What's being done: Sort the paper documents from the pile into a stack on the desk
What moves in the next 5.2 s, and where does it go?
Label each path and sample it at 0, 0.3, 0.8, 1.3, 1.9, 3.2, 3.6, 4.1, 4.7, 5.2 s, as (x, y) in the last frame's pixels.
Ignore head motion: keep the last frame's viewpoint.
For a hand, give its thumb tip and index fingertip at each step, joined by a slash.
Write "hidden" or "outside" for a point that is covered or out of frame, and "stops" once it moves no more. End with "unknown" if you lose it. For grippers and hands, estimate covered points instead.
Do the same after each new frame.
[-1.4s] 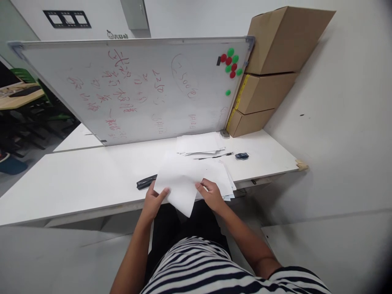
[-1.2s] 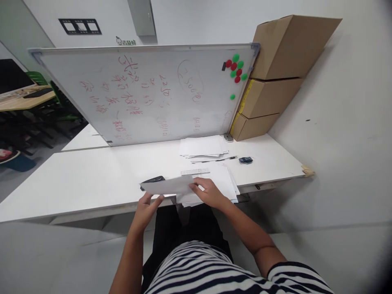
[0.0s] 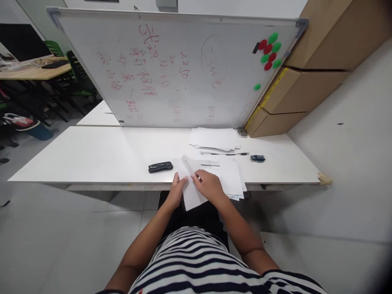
set of white paper sheets: (192, 186) (200, 170) (206, 164) (207, 170) (196, 153) (216, 171) (193, 182) (187, 188) (186, 184) (192, 182)
left hand: (186, 175)/(186, 169) (190, 174)/(191, 170) (201, 161)/(199, 158) (198, 162)/(197, 153) (194, 159)/(193, 154) (176, 166)/(172, 158) (170, 171)/(166, 166) (170, 171)/(169, 168) (175, 158)/(168, 151) (159, 162)/(161, 166)
right hand: (192, 177)/(193, 179) (196, 186)/(188, 180) (216, 165)/(222, 155) (218, 170)/(219, 167) (217, 173)/(233, 163) (230, 182)/(228, 182) (207, 189)/(206, 189) (198, 193)/(198, 194) (200, 191)/(199, 185) (208, 185)/(206, 185)

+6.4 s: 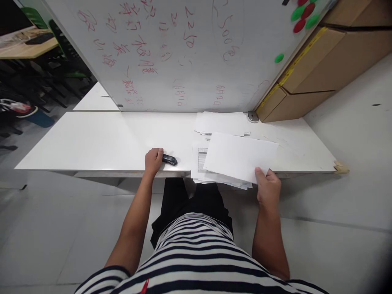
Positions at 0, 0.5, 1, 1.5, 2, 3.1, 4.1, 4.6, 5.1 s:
set of white paper sheets: (239, 158) (217, 166) (221, 166) (223, 167) (224, 166) (217, 166) stops
left hand: (161, 149)/(164, 154) (161, 149)/(164, 153) (185, 146)/(184, 145) (230, 145)/(219, 145) (231, 148)/(220, 144) (163, 148)/(167, 153) stops
right hand: (257, 168)/(255, 166) (238, 171)/(241, 170) (258, 181)/(270, 178) (234, 173)/(230, 170) (230, 172)/(228, 169) (223, 132)/(222, 132) (222, 134)/(220, 135) (216, 134)/(220, 134) (219, 134)/(220, 135)

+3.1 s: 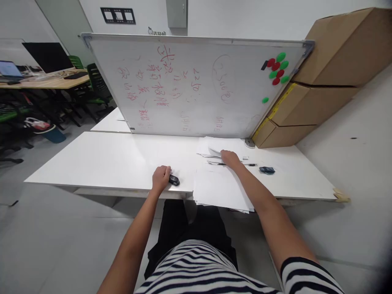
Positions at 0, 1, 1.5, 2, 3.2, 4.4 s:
left hand: (169, 168)/(172, 172) (169, 168)/(171, 173) (169, 167)/(171, 173) (169, 168)/(171, 173) (206, 143)/(202, 148) (220, 146)/(217, 150)
right hand: (224, 156)/(224, 156) (224, 157)/(221, 158) (218, 157)/(221, 158) (220, 157)/(221, 158) (222, 158)/(219, 155) (219, 144)/(216, 148)

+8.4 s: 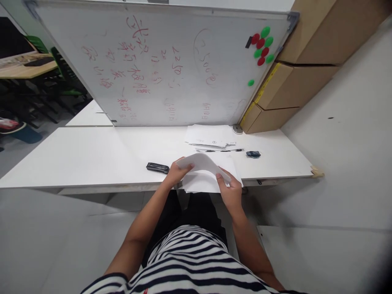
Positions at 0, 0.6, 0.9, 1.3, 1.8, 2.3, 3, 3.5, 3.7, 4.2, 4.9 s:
set of white paper sheets: (203, 164) (209, 165) (194, 178) (183, 182) (182, 185) (182, 184) (209, 171) (207, 174) (207, 174) (207, 174) (201, 174)
left hand: (193, 163)/(192, 161) (167, 169)/(164, 159) (161, 166)/(161, 163) (162, 168)/(161, 166) (172, 158)/(166, 150) (159, 154)/(162, 151) (146, 158)/(151, 163) stops
right hand: (217, 172)/(216, 166) (222, 179)/(222, 178) (211, 181)/(211, 175) (198, 182)/(198, 178) (195, 187)/(196, 180) (192, 194)/(191, 186) (224, 175)/(223, 174) (222, 178)/(221, 175) (222, 179)/(222, 176) (224, 171)/(227, 168) (205, 143)/(204, 137)

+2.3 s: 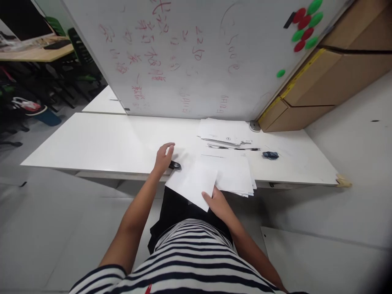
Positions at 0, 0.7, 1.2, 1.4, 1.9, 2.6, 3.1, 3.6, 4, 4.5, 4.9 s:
black stapler: (173, 165) (168, 160) (170, 159) (169, 159) (169, 160) (168, 161) (167, 161) stops
set of white paper sheets: (194, 181) (224, 171) (221, 174) (221, 173) (220, 173) (214, 172) stops
left hand: (172, 148)/(175, 145) (158, 151)/(162, 156) stops
right hand: (203, 192)/(202, 183) (239, 177)/(237, 175) (237, 180)/(235, 176) (237, 180)/(236, 177) (238, 172)/(241, 169) (219, 140)/(218, 134) (219, 139)/(221, 136) (211, 136)/(218, 126) (199, 134)/(206, 129) (197, 135)/(206, 132) (198, 136)/(205, 132)

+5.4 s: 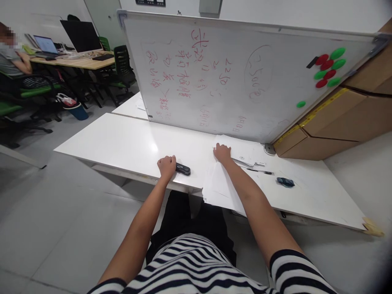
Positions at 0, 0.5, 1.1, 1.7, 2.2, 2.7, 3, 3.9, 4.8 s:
black stapler: (181, 169) (181, 169) (182, 170) (194, 171) stops
white paper sheets with a round logo: hidden hidden (228, 143) (226, 144) (231, 142) (237, 136) (231, 157) (240, 181) (236, 180)
left hand: (174, 156)/(176, 164) (174, 157)/(176, 164) (173, 157)/(175, 164) (192, 151)/(189, 145) (231, 153)/(230, 148) (223, 145)/(217, 149) (209, 160)/(204, 162) (228, 177)/(225, 172) (223, 176)/(219, 173)
right hand: (215, 148)/(217, 148) (218, 150)/(216, 150) (233, 147)/(230, 150) (235, 148)/(231, 152) (238, 151)/(234, 153) (265, 171)/(264, 163) (253, 175)/(246, 167) (253, 188)/(251, 184) (253, 188)/(253, 183)

